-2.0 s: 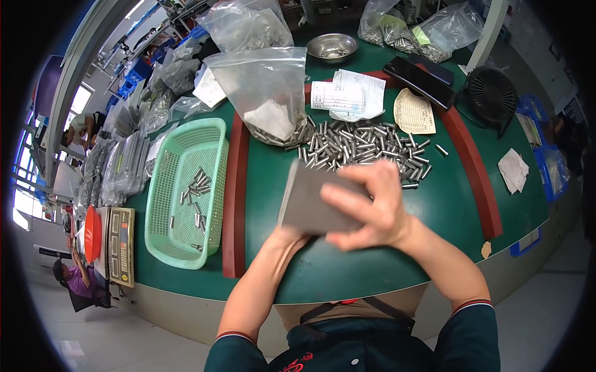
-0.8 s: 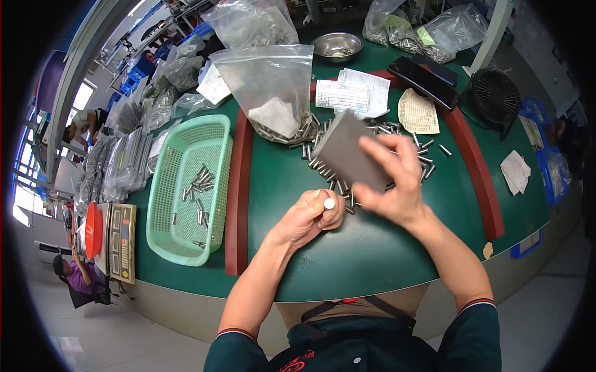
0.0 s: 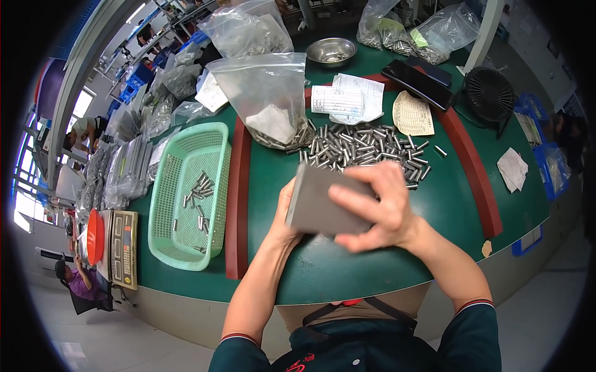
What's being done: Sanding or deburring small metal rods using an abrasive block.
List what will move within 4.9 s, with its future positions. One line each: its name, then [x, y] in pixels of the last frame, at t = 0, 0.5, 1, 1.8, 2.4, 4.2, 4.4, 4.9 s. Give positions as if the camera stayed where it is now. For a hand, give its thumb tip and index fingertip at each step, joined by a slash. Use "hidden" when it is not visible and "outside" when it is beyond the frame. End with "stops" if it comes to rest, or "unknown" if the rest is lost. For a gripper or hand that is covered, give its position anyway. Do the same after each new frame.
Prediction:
gray abrasive block: [331, 202] [356, 157] [343, 160] [357, 152] [362, 144] [378, 135] [379, 138] [373, 152]
small metal rod: [319, 193] [318, 185] [320, 190] [307, 190] [300, 184] hidden hidden hidden
left hand: [315, 185]/[323, 180] [307, 190]/[315, 186] [317, 193]/[318, 186] [308, 193]/[306, 189] [302, 187]/[300, 181] [237, 189]/[227, 169] [245, 193]/[235, 177] [171, 159]/[164, 151]
right hand: [341, 230]/[335, 191] [353, 190]/[362, 144] [347, 195]/[350, 152] [359, 184]/[365, 143] [350, 174]/[362, 131] [370, 162]/[386, 124] [372, 166]/[385, 127] [370, 180]/[380, 140]

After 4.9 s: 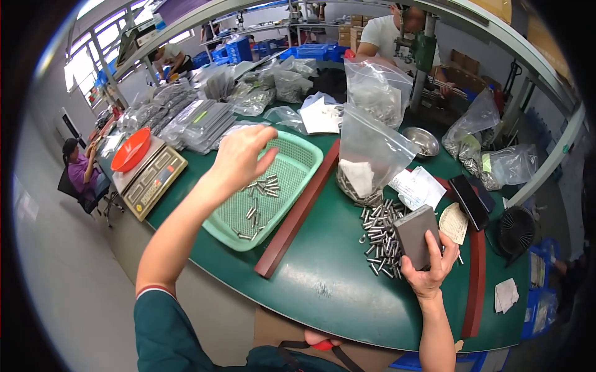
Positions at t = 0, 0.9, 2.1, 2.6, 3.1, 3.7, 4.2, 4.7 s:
gray abrasive block: [419, 237] [408, 238] [431, 229] [437, 225] [436, 226] [420, 231] [412, 232] [419, 223]
small metal rod: hidden hidden hidden hidden [359, 231] [372, 228] [380, 245] [378, 240]
left hand: [273, 150]/[272, 139] [295, 101]/[299, 96] [284, 85]/[281, 80] [343, 211]/[345, 200] [358, 229]/[358, 225] [366, 219]/[369, 225] [372, 236]/[379, 236] [371, 229]/[378, 230]
right hand: [406, 256]/[428, 232] [391, 262]/[417, 235] [409, 245]/[441, 224] [420, 238]/[445, 219] [421, 242]/[447, 221] [407, 253]/[432, 228] [389, 257]/[417, 229] [392, 250]/[417, 224]

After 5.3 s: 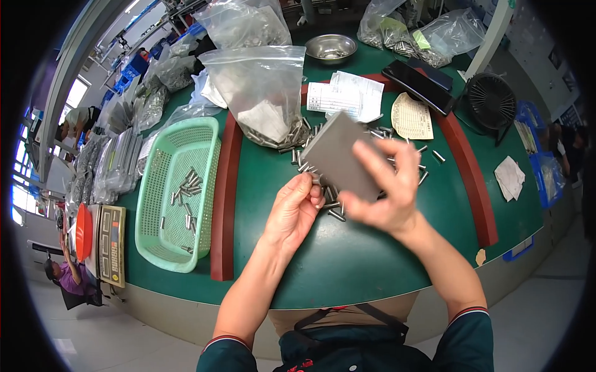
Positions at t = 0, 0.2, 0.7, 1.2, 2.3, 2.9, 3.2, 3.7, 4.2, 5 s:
gray abrasive block: [343, 158] [343, 155] [307, 220] [358, 147] [364, 142] [367, 139] [364, 142] [350, 148] [361, 145] [325, 191]
left hand: [299, 178]/[313, 169] [302, 181]/[309, 177] [301, 175]/[313, 179] [305, 181]/[316, 180] [309, 184]/[319, 189] [306, 177]/[313, 198] [309, 183]/[317, 196] [305, 177]/[314, 184] [306, 178]/[314, 187] [312, 188]/[311, 176]
right hand: [334, 203]/[347, 153] [339, 200]/[350, 154] [328, 232]/[323, 194] [342, 190]/[357, 144] [347, 186]/[365, 139] [352, 181]/[372, 135] [347, 190]/[365, 141] [344, 192]/[356, 143] [359, 175]/[373, 140] [343, 208]/[350, 159]

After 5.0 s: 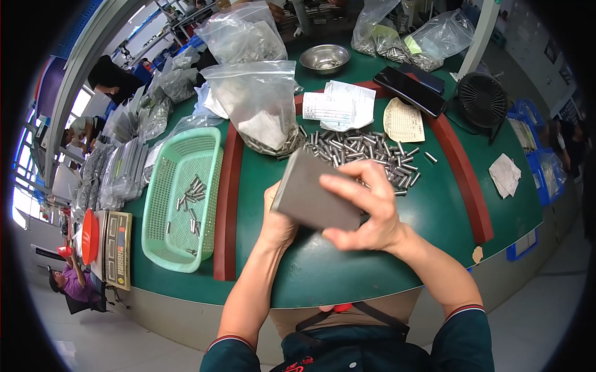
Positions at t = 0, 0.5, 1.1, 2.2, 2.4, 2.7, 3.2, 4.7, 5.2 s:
gray abrasive block: [319, 193] [321, 180] [357, 148] [359, 150] [325, 181] [334, 165] [349, 157] [372, 142] [375, 140]
small metal rod: hidden hidden [298, 194] [311, 184] [313, 185] [315, 187] [307, 184] [311, 198] [318, 184]
left hand: [308, 191]/[307, 181] [303, 199]/[309, 185] [291, 191]/[296, 194] [303, 189]/[308, 183] [307, 190]/[316, 187] [307, 183]/[314, 188] [300, 183]/[310, 180] [296, 182]/[305, 195] [312, 188]/[308, 177]
right hand: [336, 209]/[340, 163] [330, 209]/[337, 163] [352, 180]/[368, 139] [350, 179]/[360, 140] [339, 203]/[340, 160] [343, 191]/[350, 150] [350, 183]/[358, 146] [369, 161]/[378, 127] [371, 159]/[381, 126]

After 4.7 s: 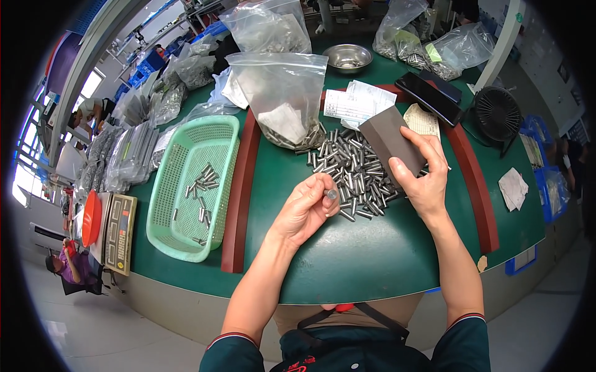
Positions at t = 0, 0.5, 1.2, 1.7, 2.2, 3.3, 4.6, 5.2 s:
small metal rod: [330, 194] [337, 181] [330, 183] [324, 176] [315, 171] [322, 175] [320, 174] [328, 182]
left hand: [317, 178]/[323, 191] [331, 185]/[327, 174] [329, 188]/[320, 170] [323, 182]/[312, 166] [312, 173]/[305, 153] [319, 185]/[320, 160] [312, 177]/[321, 160] [318, 179]/[335, 168]

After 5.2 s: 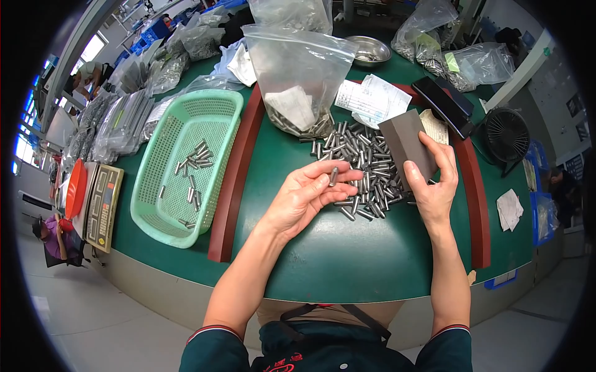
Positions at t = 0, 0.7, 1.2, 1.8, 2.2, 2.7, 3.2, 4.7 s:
gray abrasive block: [408, 148] [412, 149] [421, 147] [426, 145] [424, 142] [419, 143] [414, 145] [405, 147]
small metal rod: [333, 177] [327, 167] [208, 199] hidden hidden hidden hidden hidden
small metal rod: hidden hidden hidden hidden hidden [305, 152] [303, 155] [331, 169]
left hand: [324, 172]/[342, 163] [321, 166]/[339, 156] [208, 213]/[202, 190] [299, 257]/[299, 241] [301, 211]/[301, 202] [310, 154]/[300, 154] [299, 161]/[295, 161] [320, 166]/[325, 164]
right hand: [404, 166]/[419, 135] [412, 166]/[425, 136] [423, 161]/[430, 135] [427, 158]/[434, 133] [417, 159]/[441, 130] [407, 162]/[434, 131] [403, 163]/[427, 132] [396, 171]/[419, 139]

